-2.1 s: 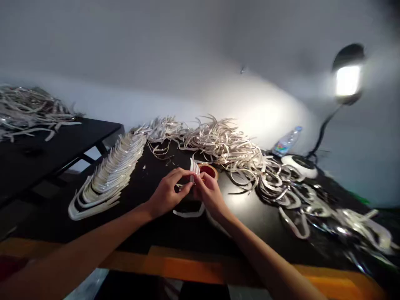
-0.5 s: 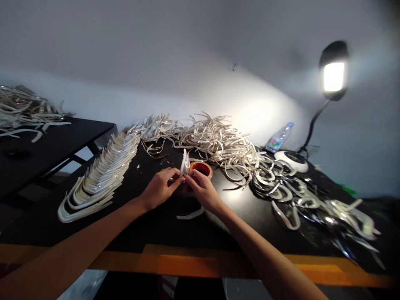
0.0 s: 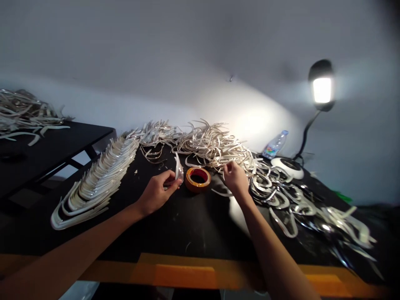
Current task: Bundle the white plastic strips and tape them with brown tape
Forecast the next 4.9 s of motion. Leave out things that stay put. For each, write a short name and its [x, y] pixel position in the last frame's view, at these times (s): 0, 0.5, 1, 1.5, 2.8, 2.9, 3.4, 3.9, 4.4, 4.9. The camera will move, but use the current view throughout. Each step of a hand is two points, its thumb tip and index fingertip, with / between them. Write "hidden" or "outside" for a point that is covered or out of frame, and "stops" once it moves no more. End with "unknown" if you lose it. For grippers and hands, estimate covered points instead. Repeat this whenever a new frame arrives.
bundle of white plastic strips: [179, 170] [180, 170] [184, 174] [188, 172] [186, 174] [187, 173] [186, 172] [188, 172] [189, 181] [176, 201]
left hand: [182, 181]/[179, 184] [180, 186]/[179, 188] [183, 189]/[183, 192] [182, 184]/[181, 187] [184, 189]/[180, 190] [184, 189]/[180, 190] [183, 187]/[179, 189] [184, 188]/[182, 191] [186, 190]/[189, 186] [182, 193]/[179, 206]
right hand: [225, 165]/[224, 169] [176, 188]/[181, 187] [183, 182]/[183, 185] [185, 179]/[187, 184] [198, 172]/[196, 175] [201, 170]/[199, 173] [207, 169]/[207, 165] [181, 182]/[183, 183] [192, 174]/[194, 182] [181, 184]/[186, 192]

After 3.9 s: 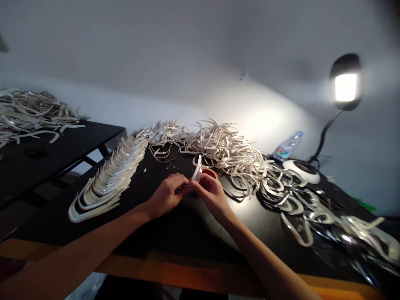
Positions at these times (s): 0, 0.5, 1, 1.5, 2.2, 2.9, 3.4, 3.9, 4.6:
bundle of white plastic strips: [197, 172] [198, 181] [185, 201] [186, 203] [187, 202] [189, 203] [189, 205] [190, 202] [187, 202]
left hand: [193, 188]/[191, 191] [195, 190]/[198, 186] [191, 194]/[188, 206] [188, 215]/[179, 208] [191, 200]/[186, 203] [192, 211]/[188, 199] [192, 211]/[195, 187] stops
right hand: [191, 183]/[192, 183] [202, 174]/[203, 183] [191, 184]/[195, 193] [186, 190]/[194, 197] [187, 190]/[195, 197] [191, 192]/[195, 198] [191, 194]/[200, 196] [198, 202]/[195, 194] [197, 199]/[195, 195]

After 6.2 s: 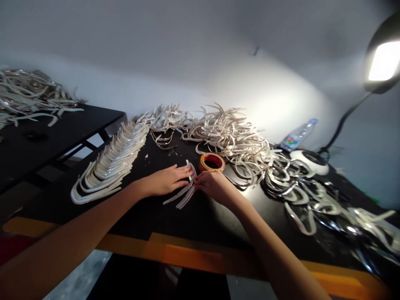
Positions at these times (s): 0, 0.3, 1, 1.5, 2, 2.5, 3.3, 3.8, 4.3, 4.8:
curved white plastic strip: hidden hidden hidden hidden [185, 166] [173, 151] [174, 152] [178, 154] [175, 150] [174, 155]
left hand: [188, 183]/[197, 175] [184, 186]/[196, 175] [189, 189]/[196, 175] [190, 190]/[197, 172] [190, 178]/[192, 171] [185, 160]/[185, 167] [178, 159]/[172, 163] [176, 156]/[175, 159] [177, 147]/[174, 136] [177, 150]/[180, 152]

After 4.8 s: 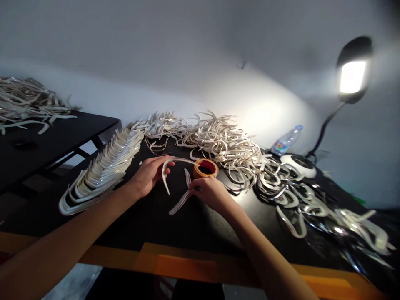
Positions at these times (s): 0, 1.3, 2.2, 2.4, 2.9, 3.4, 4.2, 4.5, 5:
curved white plastic strip: [168, 162] [180, 186] [183, 188] [183, 189] [182, 190] [185, 183] [176, 204] [191, 179] [180, 160]
left hand: [170, 157]/[174, 158] [186, 185]/[185, 176] [187, 189]/[189, 179] [186, 190]/[189, 180] [188, 192]/[189, 186] [180, 187]/[187, 181] [174, 193]/[182, 198] [187, 180]/[188, 181] [175, 158]/[176, 165]
right hand: [193, 191]/[190, 191] [192, 191]/[190, 191] [191, 193]/[191, 180] [191, 192]/[188, 178] [191, 191]/[187, 188] [191, 192]/[188, 181] [192, 191]/[189, 184] stops

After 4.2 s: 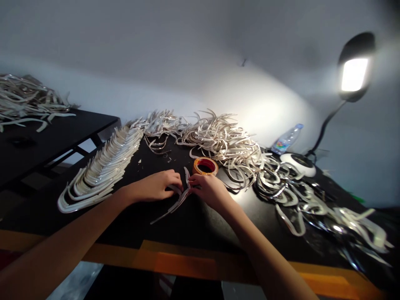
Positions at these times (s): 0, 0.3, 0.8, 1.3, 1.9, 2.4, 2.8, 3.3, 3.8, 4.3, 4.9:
curved white plastic strip: [176, 203] [190, 178] [180, 159] [175, 159] [179, 180] [181, 188] hidden hidden hidden hidden hidden
left hand: [173, 192]/[181, 197] [186, 178]/[187, 180] [175, 156]/[176, 164] [175, 162]/[179, 159] [185, 180]/[186, 177] [190, 186]/[189, 182] [183, 189]/[184, 193] [180, 194]/[182, 193] [190, 191]/[187, 187] [188, 195]/[186, 184] [182, 193]/[189, 184]
right hand: [191, 190]/[189, 183] [192, 190]/[191, 187] [191, 190]/[190, 185] [191, 190]/[188, 180] [193, 189]/[184, 172] [191, 188]/[185, 184] [190, 188]/[186, 186] [191, 189]/[187, 188] [190, 187]/[188, 187] [191, 188]/[189, 190] [191, 189]/[191, 193]

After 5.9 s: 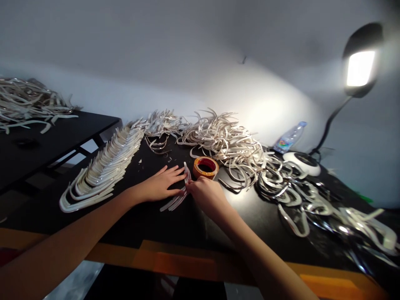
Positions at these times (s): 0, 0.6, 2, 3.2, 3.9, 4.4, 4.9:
brown tape roll: [206, 167] [205, 168] [193, 174] [198, 165] [193, 167] [202, 161] [193, 165]
right hand: [192, 189]/[191, 192] [212, 162]/[216, 159] [199, 175]/[192, 162] [206, 167]/[207, 155] [203, 169]/[192, 150] [209, 166]/[205, 147] [204, 166]/[195, 147]

